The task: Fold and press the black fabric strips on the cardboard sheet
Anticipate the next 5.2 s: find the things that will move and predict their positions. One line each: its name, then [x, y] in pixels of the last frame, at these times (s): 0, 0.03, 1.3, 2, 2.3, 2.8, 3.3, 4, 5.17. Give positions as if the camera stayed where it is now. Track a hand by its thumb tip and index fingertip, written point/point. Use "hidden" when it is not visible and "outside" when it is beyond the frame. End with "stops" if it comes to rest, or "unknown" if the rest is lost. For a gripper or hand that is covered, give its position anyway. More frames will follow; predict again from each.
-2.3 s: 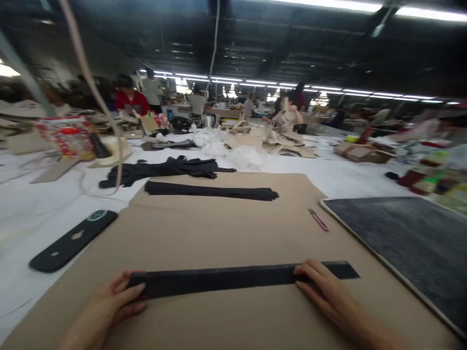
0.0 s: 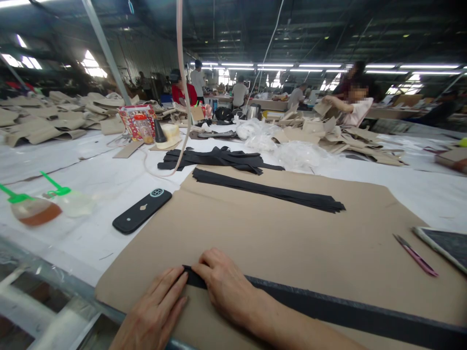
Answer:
black fabric strip: [288, 299] [288, 300] [288, 302] [298, 302] [301, 302] [303, 301] [304, 302] [323, 309] [330, 312]
left hand: [183, 302]/[190, 276] [183, 302]/[190, 275] [173, 295]/[189, 274] [182, 285]/[198, 267] [183, 285]/[200, 267] [182, 286]/[207, 271] [179, 288]/[210, 274] [201, 286]/[224, 270] [245, 307]/[283, 293]
right hand: [204, 275]/[191, 275] [203, 276]/[192, 275] [206, 274]/[196, 269] [218, 282]/[217, 281] [220, 282]/[219, 281] [232, 287]/[229, 285] [258, 296]/[257, 296] [280, 303]/[279, 305] [318, 314]/[313, 311]

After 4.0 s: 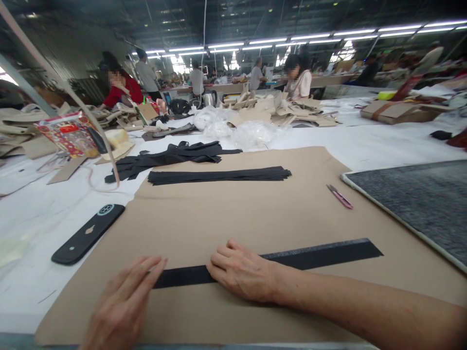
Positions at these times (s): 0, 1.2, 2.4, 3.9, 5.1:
black fabric strip: [255, 266] [268, 266] [297, 270] [338, 269] [365, 276]
left hand: [141, 289]/[164, 266] [192, 290]/[223, 266] unknown
right hand: [218, 276]/[221, 277] [250, 272]/[250, 271] [309, 269]/[305, 269] [373, 270]/[361, 265] [413, 271]/[397, 263]

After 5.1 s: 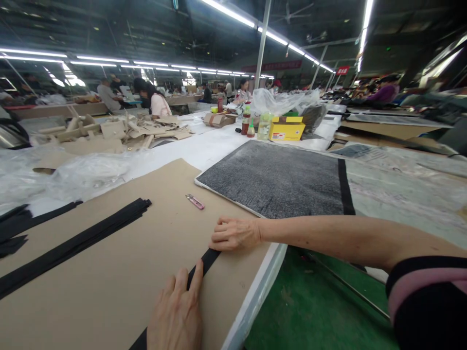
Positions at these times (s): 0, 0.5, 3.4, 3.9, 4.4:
black fabric strip: [164, 316] [169, 309] outside [74, 236] hidden
right hand: [219, 249]/[215, 247] [227, 242]/[221, 241] [104, 228]/[88, 219] [190, 232]/[182, 230] [379, 260]/[364, 254]

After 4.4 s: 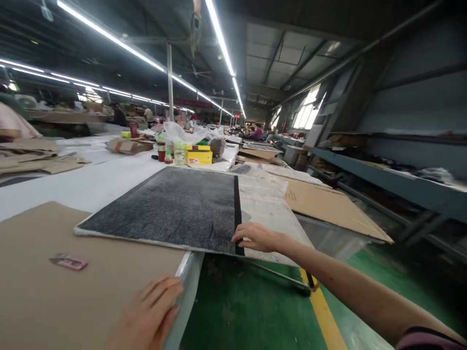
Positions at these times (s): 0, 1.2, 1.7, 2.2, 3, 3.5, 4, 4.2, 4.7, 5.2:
black fabric strip: [238, 207] [239, 207] [269, 170] [263, 161] outside hidden hidden hidden hidden hidden
right hand: [238, 245]/[233, 244] [246, 236]/[245, 239] [314, 155]/[312, 157] [280, 148]/[278, 148] unknown

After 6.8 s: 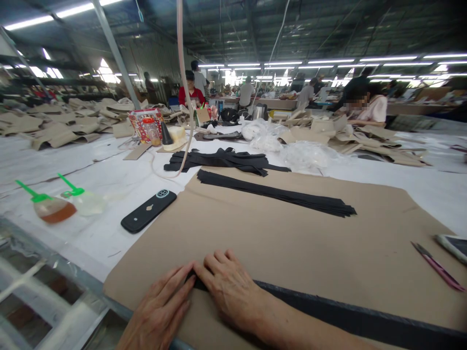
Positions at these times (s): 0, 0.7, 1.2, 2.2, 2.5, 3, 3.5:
black fabric strip: [299, 306] [247, 296] [215, 289] [323, 313] [321, 311] [316, 312] [329, 317]

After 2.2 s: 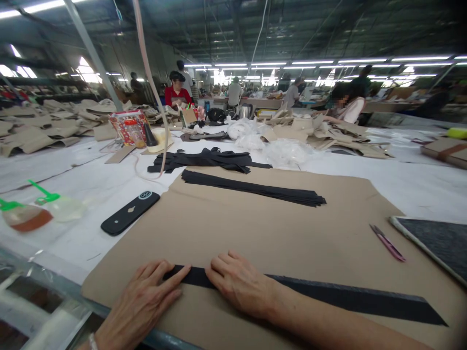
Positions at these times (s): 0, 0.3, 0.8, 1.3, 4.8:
black fabric strip: [283, 289] [282, 288] [279, 290] [288, 291] [263, 286]
left hand: [177, 288]/[190, 267] [180, 289]/[194, 266] [179, 288]/[193, 268] [209, 291]/[227, 273] [214, 268]/[243, 258]
right hand: [216, 282]/[212, 280] [231, 284]/[225, 282] [251, 287]/[244, 286] [254, 291]/[249, 287] [287, 303]/[288, 305]

